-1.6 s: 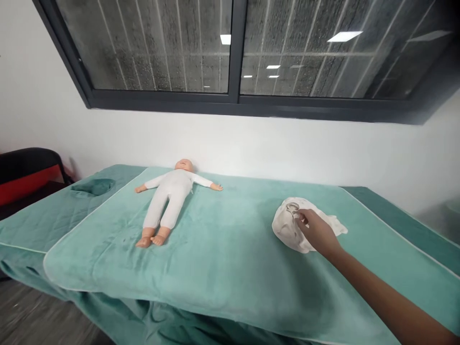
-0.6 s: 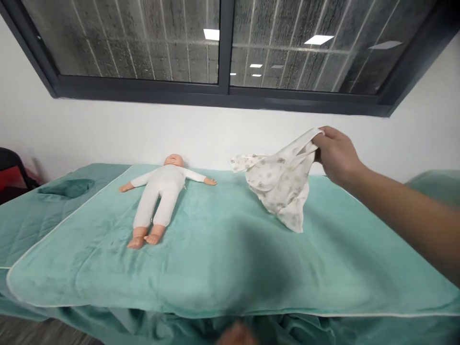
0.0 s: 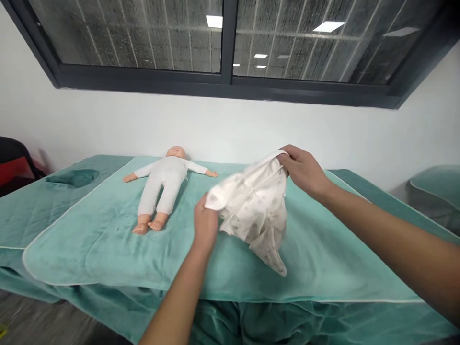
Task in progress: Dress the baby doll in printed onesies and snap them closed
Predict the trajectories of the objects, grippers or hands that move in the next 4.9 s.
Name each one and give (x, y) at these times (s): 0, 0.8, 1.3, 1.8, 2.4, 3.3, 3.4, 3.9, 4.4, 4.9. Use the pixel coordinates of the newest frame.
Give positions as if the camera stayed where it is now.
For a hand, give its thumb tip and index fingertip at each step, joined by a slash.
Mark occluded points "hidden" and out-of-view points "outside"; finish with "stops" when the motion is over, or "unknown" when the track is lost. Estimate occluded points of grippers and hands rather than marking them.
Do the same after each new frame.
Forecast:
baby doll: (169, 172) (169, 172) (169, 172) (169, 172) (169, 172) (169, 172) (169, 172) (169, 172) (167, 175) (216, 181)
printed long-sleeved baby top: (252, 199) (220, 201) (262, 221) (265, 223) (226, 218) (232, 206) (229, 206) (224, 209) stops
printed baby pants: hidden (254, 203) (254, 203) (305, 217) (329, 224) stops
left hand: (217, 198)/(223, 196) (244, 137)/(253, 127) (219, 219)/(219, 212) (218, 214)/(218, 214) (181, 188)/(187, 186) (218, 193)/(218, 192) (214, 190)/(215, 189) (158, 190)/(159, 185) unknown
right hand: (280, 156)/(276, 163) (228, 230)/(220, 223) (299, 219)/(292, 210) unknown

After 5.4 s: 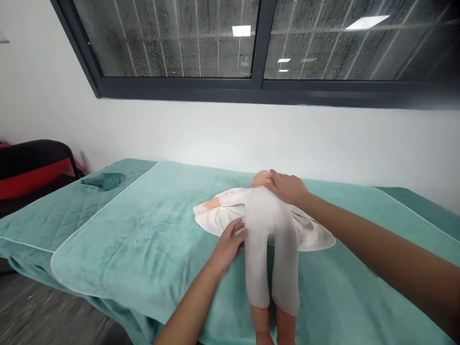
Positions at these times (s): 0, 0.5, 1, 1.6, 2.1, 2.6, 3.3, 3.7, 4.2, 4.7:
baby doll: (269, 215) (272, 211) (275, 209) (268, 225) (275, 212) (277, 210) (264, 202) (264, 203) (267, 218) (252, 200)
printed long-sleeved baby top: (237, 213) (231, 221) (233, 218) (244, 205) (246, 212) (295, 226) (297, 229) (292, 224) (295, 222) (290, 217)
left hand: (248, 229)/(245, 219) (207, 213)/(205, 211) (199, 206)/(200, 206) (254, 225)/(255, 225) (255, 203)/(250, 205) (280, 193)/(280, 193) (298, 206)/(304, 203) (291, 197)/(299, 193) (289, 201)/(293, 191) (273, 191)/(280, 189)
right hand: (264, 184)/(269, 177) (223, 204)/(226, 201) (229, 202)/(235, 201) (259, 189)/(256, 190) (292, 201)/(291, 204) (280, 206)/(279, 202) (329, 197)/(322, 202) (318, 200)/(314, 204) (308, 199)/(300, 195) (331, 195)/(316, 197)

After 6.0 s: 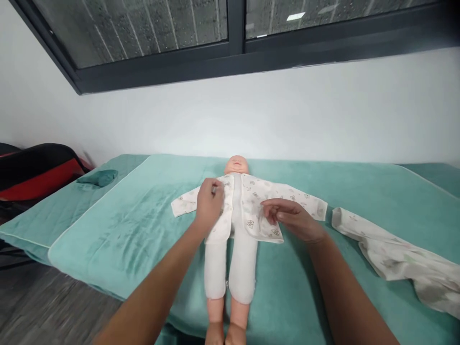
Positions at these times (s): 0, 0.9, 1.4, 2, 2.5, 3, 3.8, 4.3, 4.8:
baby doll: (236, 209) (238, 213) (243, 197) (241, 201) (241, 201) (236, 205) (179, 269) stops
printed long-sleeved baby top: (249, 203) (234, 205) (239, 190) (242, 182) stops
printed baby pants: (401, 259) (401, 259) (401, 259) (401, 259) (420, 267) (319, 283) (238, 297) hidden outside
left hand: (219, 190)/(221, 188) (209, 204)/(208, 200) (220, 187)/(217, 181) (213, 199)/(215, 194) (214, 235)/(215, 226) (230, 238)/(218, 215) (210, 308)/(225, 286) unknown
right hand: (276, 215)/(262, 205) (261, 208)/(264, 201) unknown

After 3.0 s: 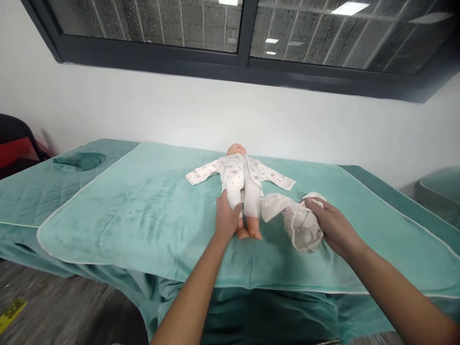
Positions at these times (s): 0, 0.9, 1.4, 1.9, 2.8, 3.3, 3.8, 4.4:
printed baby pants: (300, 222) (269, 221) outside (234, 292) (249, 255) (255, 290) (242, 291) (247, 252)
left hand: (239, 204)/(227, 190) (249, 226)/(259, 210) (311, 247)/(305, 212) (247, 220)/(246, 215) (254, 208)/(244, 202) (266, 228)/(256, 228) (252, 242)/(252, 239) (263, 220)/(260, 219)
right hand: (308, 200)/(301, 205) (270, 185)/(266, 158) (377, 309)/(359, 250) unknown

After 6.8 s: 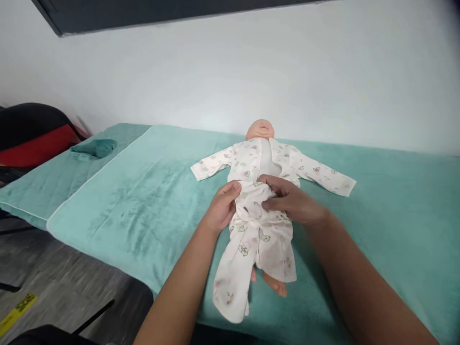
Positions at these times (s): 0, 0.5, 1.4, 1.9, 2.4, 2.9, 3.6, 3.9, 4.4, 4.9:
printed baby pants: (255, 240) (254, 236) (262, 234) (258, 236) (270, 277) (264, 275) (252, 265) (253, 249) (253, 251) (254, 248)
left hand: (242, 185)/(245, 191) (244, 189)/(245, 194) (261, 210)/(259, 196) (250, 196)/(251, 192) (253, 267)/(249, 247) (239, 281)/(235, 266) unknown
right hand: (262, 205)/(261, 197) (260, 207)/(252, 201) (262, 187)/(254, 190) (260, 222)/(246, 210) (263, 239)/(265, 235) (258, 247)/(267, 241) (261, 263)/(247, 239) (253, 238)/(250, 228) (253, 238)/(242, 216) (258, 241)/(241, 214)

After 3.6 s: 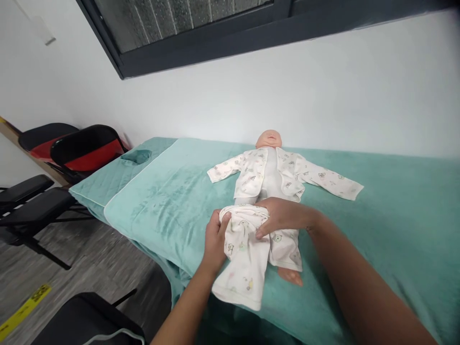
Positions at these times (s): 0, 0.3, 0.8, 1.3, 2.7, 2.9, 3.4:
printed baby pants: (253, 247) (255, 237) (255, 238) (256, 235) (259, 226) (262, 224) (262, 224)
right hand: (256, 239)/(249, 224) (254, 224)/(252, 218) (253, 222)/(246, 208) (255, 224)/(245, 205) (254, 204)/(258, 206) (276, 179)/(278, 189) (286, 177)/(290, 185)

